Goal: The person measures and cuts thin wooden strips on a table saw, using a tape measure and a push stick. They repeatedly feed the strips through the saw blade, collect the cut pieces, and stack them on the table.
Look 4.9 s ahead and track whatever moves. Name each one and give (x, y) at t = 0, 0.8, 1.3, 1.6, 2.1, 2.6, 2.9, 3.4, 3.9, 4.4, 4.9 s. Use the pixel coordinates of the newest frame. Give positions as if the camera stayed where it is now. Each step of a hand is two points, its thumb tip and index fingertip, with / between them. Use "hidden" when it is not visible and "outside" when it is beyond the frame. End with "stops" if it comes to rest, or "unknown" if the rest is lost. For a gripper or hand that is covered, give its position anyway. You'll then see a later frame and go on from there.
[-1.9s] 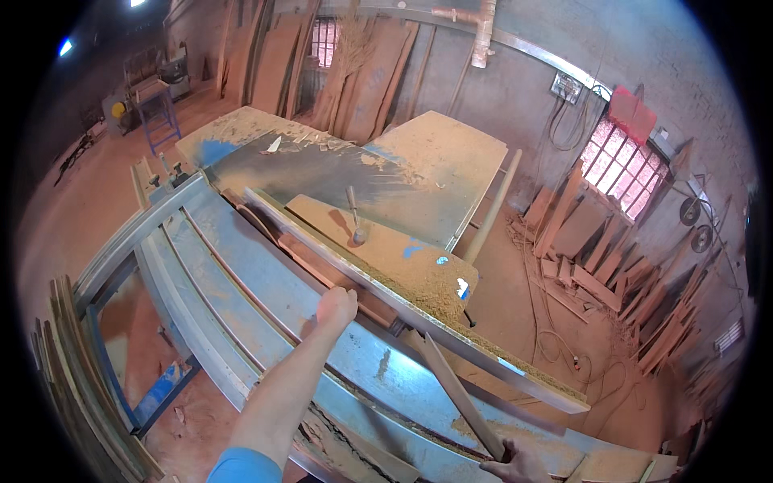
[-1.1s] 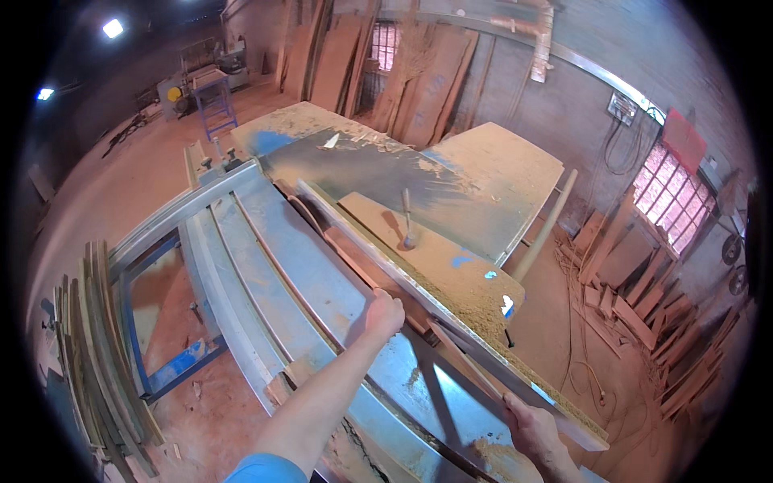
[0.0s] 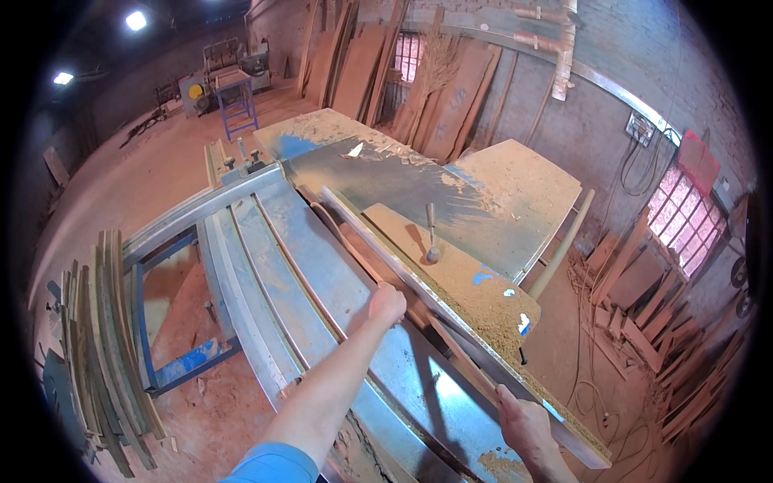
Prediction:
flat wooden strip: (383, 273) (376, 262) (372, 256) (354, 246) (343, 239) (330, 222) (323, 217) (299, 186) (277, 168) (298, 181) (291, 174)
wooden push stick: (469, 366) (456, 346) (444, 334) (430, 321) (411, 306) (392, 283) (387, 274) (365, 239) (326, 179) (309, 184) (307, 174)
left hand: (397, 295)/(385, 291) (389, 288)/(388, 293) (393, 285)/(392, 289) (375, 283)/(369, 282) (249, 308)/(235, 292) (241, 313)/(229, 295) (244, 312)/(231, 295) (245, 315)/(232, 297) (241, 293)/(229, 271) (299, 183)/(293, 194) (291, 171)/(296, 178)
right hand: (499, 407)/(501, 396) (484, 388)/(486, 376) (471, 375)/(476, 370) (460, 360)/(465, 358) (437, 336)/(445, 334) (419, 315)/(424, 311) (411, 301)/(416, 301) (386, 256)/(389, 257) (341, 184)/(344, 190) (319, 190)/(323, 195) (324, 195)/(330, 202)

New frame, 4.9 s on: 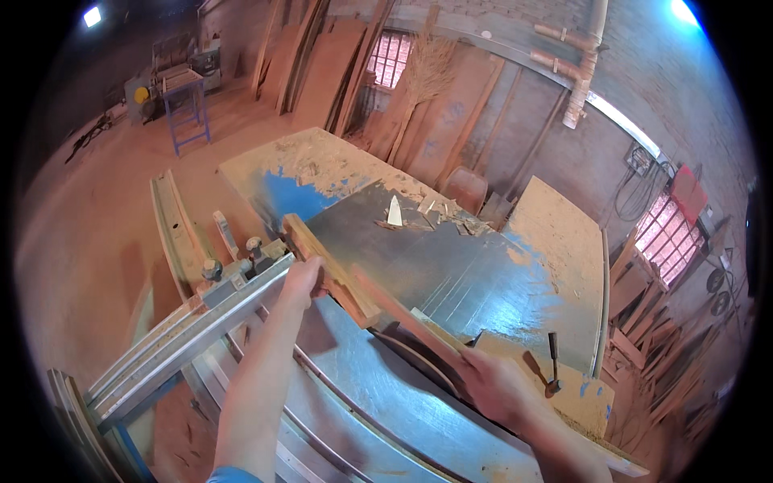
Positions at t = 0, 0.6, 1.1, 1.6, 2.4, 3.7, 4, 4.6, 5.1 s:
flat wooden strip: (331, 273) (343, 417) outside outside hidden hidden hidden hidden hidden
wooden push stick: (413, 324) outside outside outside stops
left hand: (322, 260)/(328, 266) (345, 400)/(334, 385) outside outside unknown
right hand: (468, 372)/(467, 372) outside outside unknown

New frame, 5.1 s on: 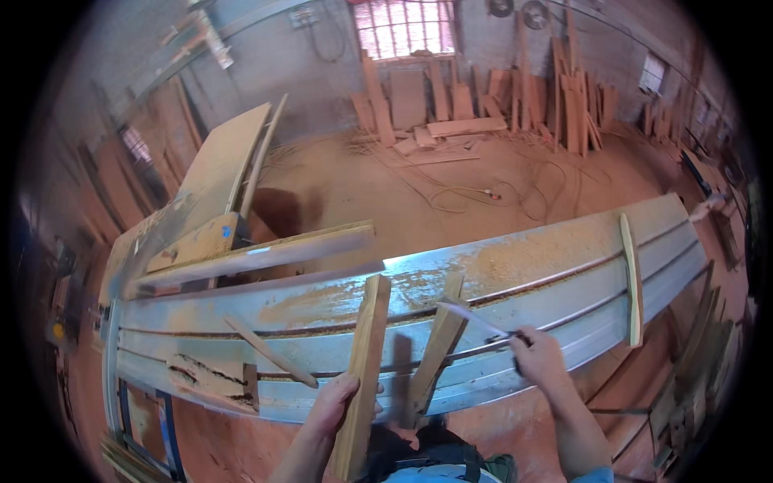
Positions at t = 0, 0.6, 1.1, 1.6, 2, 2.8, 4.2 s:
flat wooden strip: (364, 377) (280, 381) (241, 378) (232, 347) (224, 298) (218, 291) (205, 287)
wooden push stick: (272, 354) (272, 354) (251, 344) (263, 340) (247, 303) (212, 281) (187, 281)
tape measure: (524, 347) (553, 317) (490, 373) hidden hidden hidden hidden
left hand: (354, 376)/(371, 376) (265, 398)/(250, 378) (202, 390)/(195, 376) (178, 348)/(185, 341) (189, 295)/(194, 294) (197, 289)/(197, 296) (186, 288)/(188, 294)
right hand: (515, 342)/(517, 340) (548, 318)/(559, 298) (315, 378)/(316, 359) (325, 363)/(326, 354) (307, 343)/(318, 346) (261, 292)/(256, 283) (225, 283)/(225, 277)

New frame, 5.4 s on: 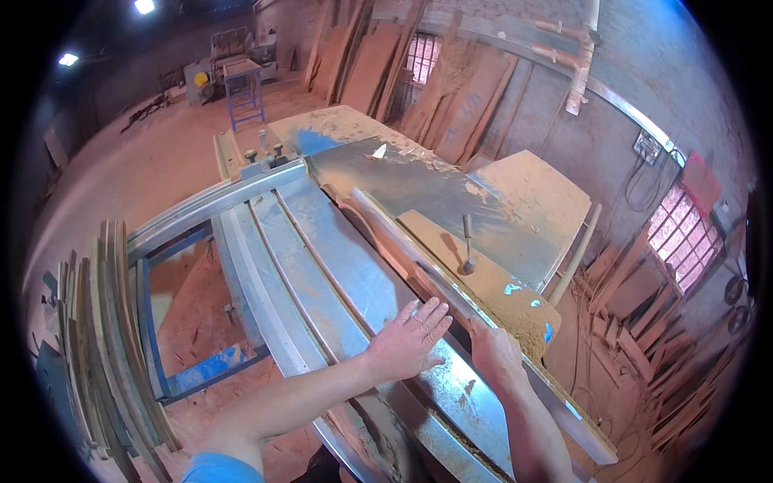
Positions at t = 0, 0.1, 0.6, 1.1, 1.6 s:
flat wooden strip: (382, 245) (377, 242) (359, 212) (333, 185) (327, 185)
wooden push stick: (447, 299) (440, 293) (419, 268) (373, 199) (418, 352)
left hand: (443, 359)/(445, 317) (441, 364)/(446, 321) (423, 377)/(437, 336) (342, 281)/(346, 256) (320, 174)/(317, 190)
right hand: (474, 332)/(478, 331) (470, 324)/(472, 325) (450, 298)/(451, 293) (395, 207)/(399, 213) (444, 417)/(468, 407)

